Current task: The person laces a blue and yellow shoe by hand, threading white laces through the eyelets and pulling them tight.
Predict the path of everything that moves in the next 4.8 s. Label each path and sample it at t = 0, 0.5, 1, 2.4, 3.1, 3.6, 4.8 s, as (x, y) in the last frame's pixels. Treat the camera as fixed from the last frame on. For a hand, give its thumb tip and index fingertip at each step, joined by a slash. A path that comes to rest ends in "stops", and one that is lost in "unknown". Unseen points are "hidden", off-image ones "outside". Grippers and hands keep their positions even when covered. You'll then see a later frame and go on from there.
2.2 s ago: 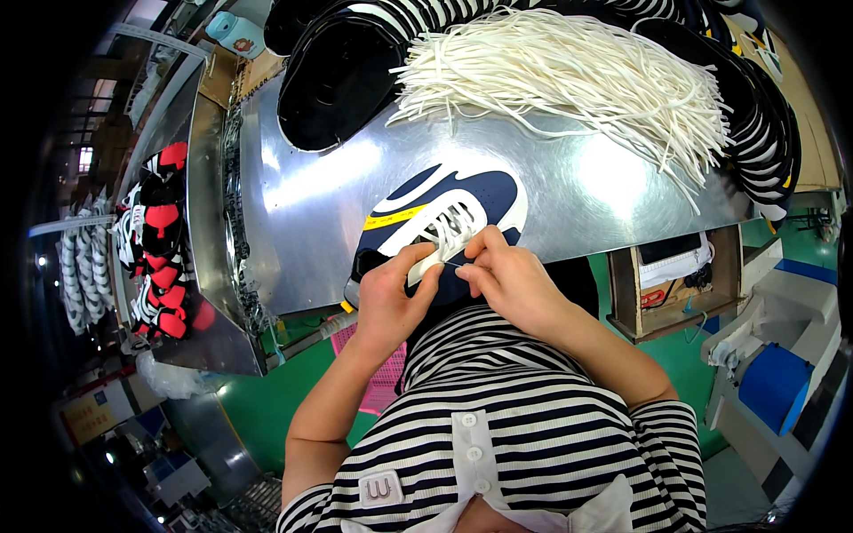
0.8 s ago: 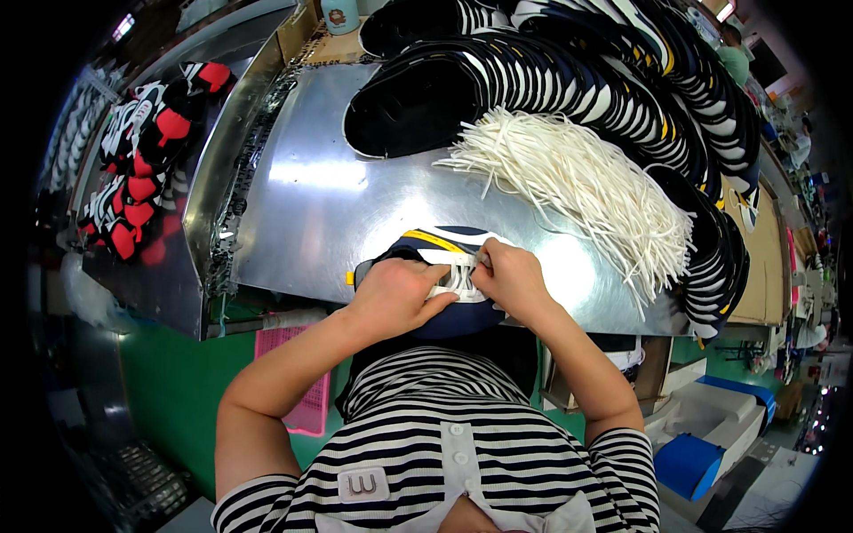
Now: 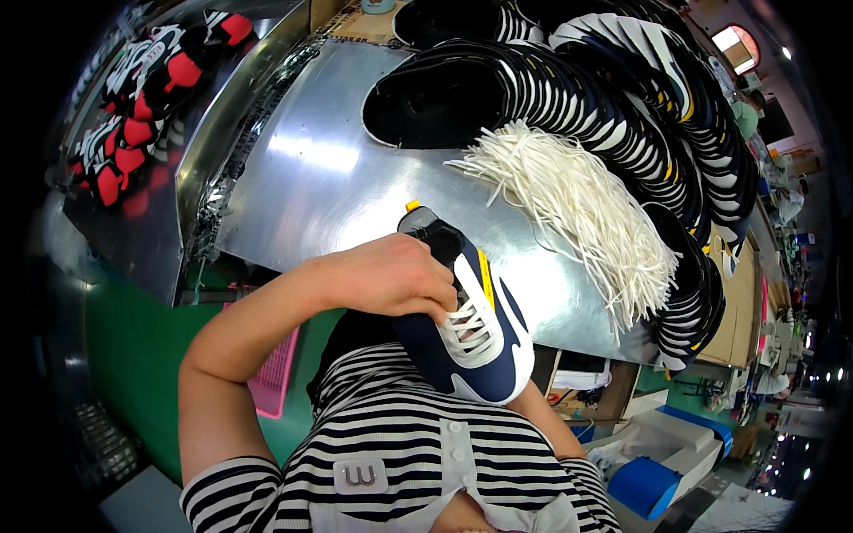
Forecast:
navy, white and yellow shoe upper: (467, 313) (476, 329) (488, 320) (310, 67) stops
navy, white and yellow shoe upper: hidden hidden hidden hidden (409, 100) (408, 232) (422, 237)
white shoelace: (467, 326) (479, 343) (497, 338) hidden (302, 75) stops
white shoelace: hidden hidden hidden hidden hidden (523, 162) (463, 274)
small lacing hook tool: hidden hidden hidden (481, 226) hidden hidden (490, 259)
left hand: (441, 324)/(442, 311) (451, 343)/(450, 331) (462, 350)/(462, 335) (315, 104)/(324, 78) (351, 99)/(339, 98) (464, 311)/(469, 278) (437, 233)/(452, 240)
right hand: (481, 320)/(471, 316) (498, 343)/(484, 337) (510, 329)/(493, 322) (464, 222)/(464, 221) (503, 179)/(501, 166) (527, 160)/(533, 160) (468, 252)/(465, 252)

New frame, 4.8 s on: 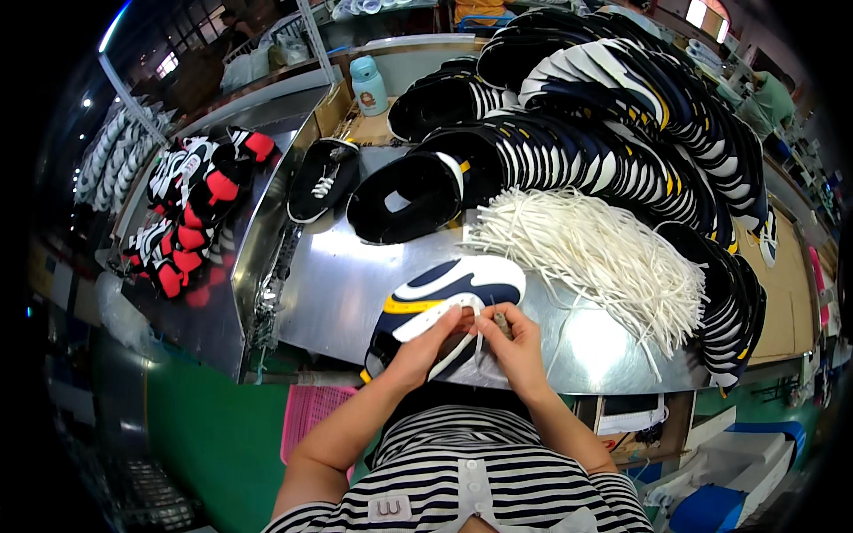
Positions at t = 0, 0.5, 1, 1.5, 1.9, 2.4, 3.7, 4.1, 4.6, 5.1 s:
navy, white and yellow shoe upper: (440, 313) (432, 312) (426, 324) (416, 321) (421, 307) (414, 287) (431, 314) (433, 317) (436, 318) (422, 319)
white shoelace: (478, 340) (470, 347) (456, 348) (452, 342) (460, 347) (475, 315) (479, 335) (475, 325) (476, 328) (464, 351)
small lacing hook tool: (501, 322) (488, 334) (494, 341) (504, 315) (510, 296) (529, 297) (491, 300) (494, 349) (484, 343) (543, 347)
left hand: (453, 308)/(472, 312) (451, 315)/(458, 310) (451, 334)/(454, 321) (421, 329)/(429, 333) (433, 319)/(434, 305) (429, 320)/(422, 308) (468, 333)/(453, 330) (468, 325)/(452, 329) (463, 333)/(455, 329) (433, 350)/(440, 335)
right hand: (480, 320)/(478, 321) (464, 330)/(470, 321) (471, 336)/(472, 334) (471, 334)/(478, 320) (476, 309)/(487, 289) (503, 297)/(509, 280) (469, 298)/(470, 294) (480, 346)/(481, 340) (479, 346)/(485, 341) (533, 345)/(536, 322)

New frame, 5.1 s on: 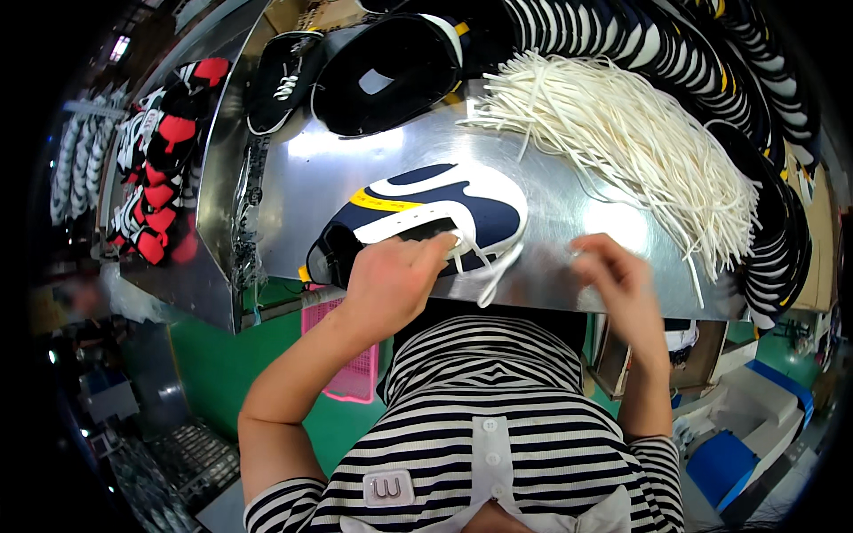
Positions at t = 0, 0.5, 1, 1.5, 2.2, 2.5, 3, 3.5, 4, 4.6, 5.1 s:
navy, white and yellow shoe upper: (424, 227) (430, 235) (440, 243) (453, 255) (451, 249) (441, 225) (465, 213) (468, 203) (462, 220) (467, 225) (469, 222)
white shoelace: (482, 264) (470, 281) (479, 289) (492, 296) (489, 289) (447, 242) (511, 229) (511, 203) (497, 210) (496, 236) (498, 233)
small lacing hook tool: (584, 260) (540, 205) (550, 210) (564, 225) (560, 225) (566, 214) (598, 203) (544, 220) (527, 217) (525, 233) (526, 232)
left hand: (443, 265)/(450, 246) (445, 249)/(451, 256) (479, 247)/(478, 261) (481, 262)/(484, 262) (461, 236)/(460, 237) (310, 202)/(308, 191) (453, 220)/(448, 208) (498, 211)/(503, 201) (476, 192)/(476, 234) (476, 225)/(471, 214) (477, 224)/(472, 212)
right hand: (571, 256)/(575, 226) (505, 224)/(525, 182) (515, 219)/(528, 192) (529, 229)/(541, 203) (534, 226)/(540, 211) (537, 210)/(548, 191) (577, 198)/(584, 182) (513, 217)/(512, 212) (496, 217)/(503, 192) (508, 238)/(515, 224) (512, 229)/(519, 219)

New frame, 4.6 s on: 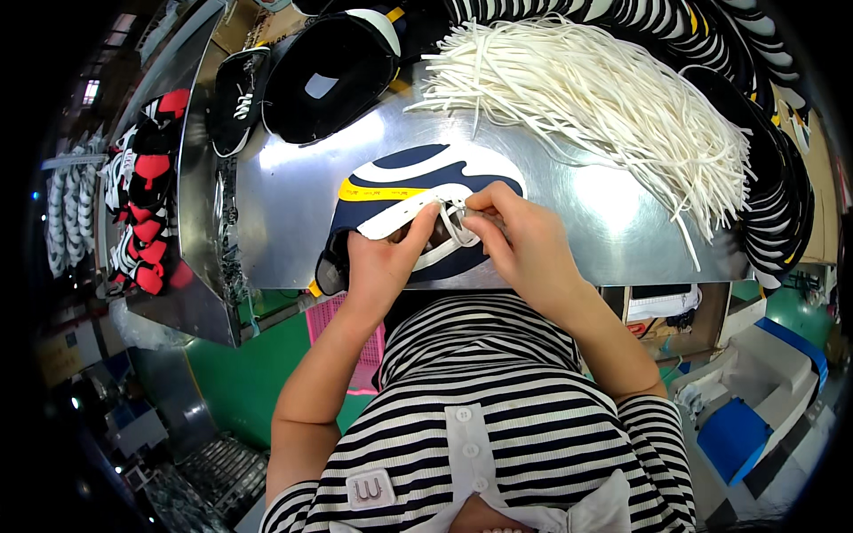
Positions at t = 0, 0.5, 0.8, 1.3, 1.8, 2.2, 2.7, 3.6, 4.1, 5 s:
navy, white and yellow shoe upper: (424, 216) (424, 213) (419, 216) (417, 232) (415, 217) (402, 235) (392, 240) (406, 236) (413, 231) (426, 219)
white shoelace: (456, 223) (456, 219) (447, 217) (453, 247) (466, 222) (353, 233) (430, 241) (444, 224) (437, 245) (469, 216)
small lacing hook tool: (485, 216) (483, 215) (467, 211) (473, 182) (479, 156) (457, 157) (440, 195) (454, 190) (482, 181) (502, 259)
left hand: (434, 214)/(429, 204) (435, 214)/(430, 201) (428, 220)/(432, 217) (433, 234)/(442, 239) (435, 211)/(429, 198) (97, 356)/(97, 349) (430, 272)/(414, 255) (432, 233)/(411, 179) (404, 310)/(412, 244) (434, 248)/(426, 230)
right hand: (466, 224)/(473, 207) (467, 214)/(474, 202) (458, 216)/(464, 202) (458, 219)/(449, 177) (466, 163)/(463, 148) (447, 162)/(454, 148) (433, 213)/(427, 179) (443, 197)/(442, 179) (459, 189)/(460, 172) (484, 255)/(485, 249)

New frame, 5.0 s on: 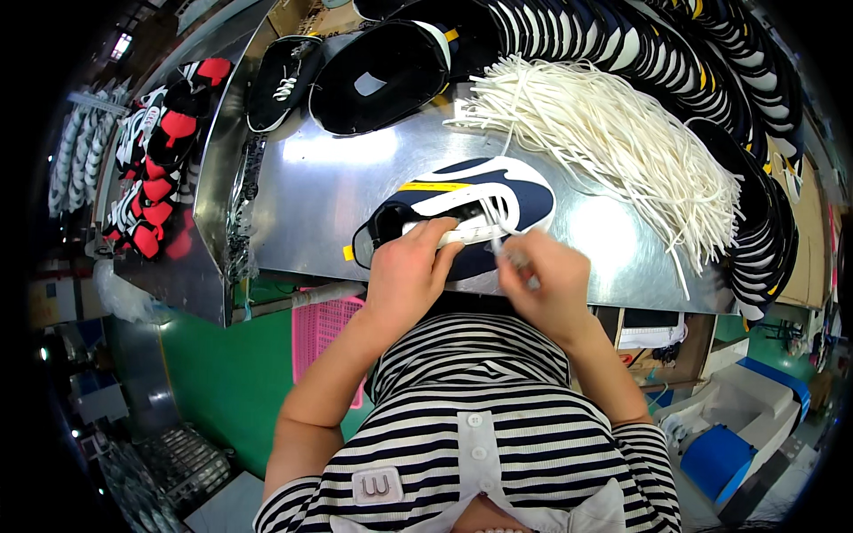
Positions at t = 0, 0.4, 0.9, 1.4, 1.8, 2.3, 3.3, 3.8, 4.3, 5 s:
navy, white and yellow shoe upper: (453, 220) (460, 194) (464, 222) (463, 221) (462, 219) (457, 233) (440, 255) (429, 268) (429, 259) (432, 256)
white shoelace: (494, 221) (498, 207) (500, 222) (500, 221) (500, 218) (486, 240) (491, 276) (461, 272) (460, 265) (458, 262)
small lacing hook tool: (520, 264) (521, 230) (516, 232) (521, 244) (507, 262) (501, 258) (515, 226) (474, 234) (480, 229) (477, 252)
left hand: (456, 248)/(451, 230) (476, 252)/(479, 240) (462, 249)/(465, 230) (476, 250)/(464, 235) (474, 253)/(472, 231) (465, 270)/(471, 246) (453, 304)/(455, 291) (446, 264)/(416, 220) (450, 255)/(422, 219) (441, 260)/(416, 222)
right hand: (503, 260)/(506, 253) (499, 230)/(498, 233) (493, 239)/(496, 233) (507, 247)/(512, 224) (503, 265)/(510, 247) (494, 264)/(505, 252) (471, 235)/(468, 216) (447, 243)/(445, 242) (452, 237)/(453, 238) (467, 258)/(474, 248)

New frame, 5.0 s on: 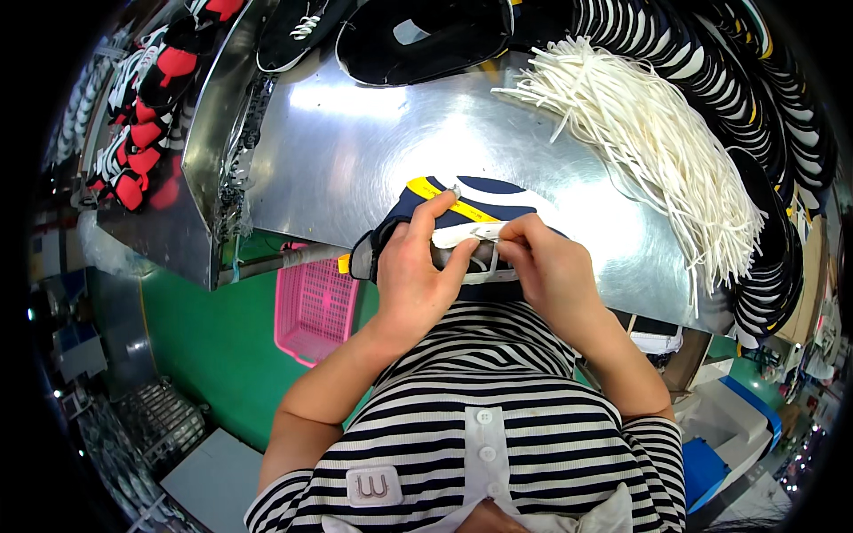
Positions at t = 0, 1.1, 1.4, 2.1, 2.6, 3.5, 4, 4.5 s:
navy, white and yellow shoe upper: (464, 237) (475, 233) (477, 227) (484, 231) (490, 233) (486, 233) (496, 224) (501, 193)
white shoelace: (492, 248) (491, 242) (481, 245) (507, 236) (521, 238) (518, 246) (535, 236) (527, 197)
small lacing hook tool: (513, 240) (507, 234) (517, 228) (536, 215) (561, 245) (533, 266) (573, 214) (563, 227)
left hand: (472, 243)/(450, 196) (478, 246)/(456, 197) (463, 242)/(459, 192) (474, 230)/(465, 175) (483, 203)/(476, 172) (495, 211)/(498, 182) (500, 195)/(502, 166) (503, 239)/(508, 197)
right hand: (502, 245)/(511, 236) (505, 242)/(510, 227) (491, 230)/(489, 203) (518, 217)/(527, 206) (546, 246)/(550, 240) (533, 278)/(531, 258) (555, 213)/(562, 205) (545, 224)/(557, 217)

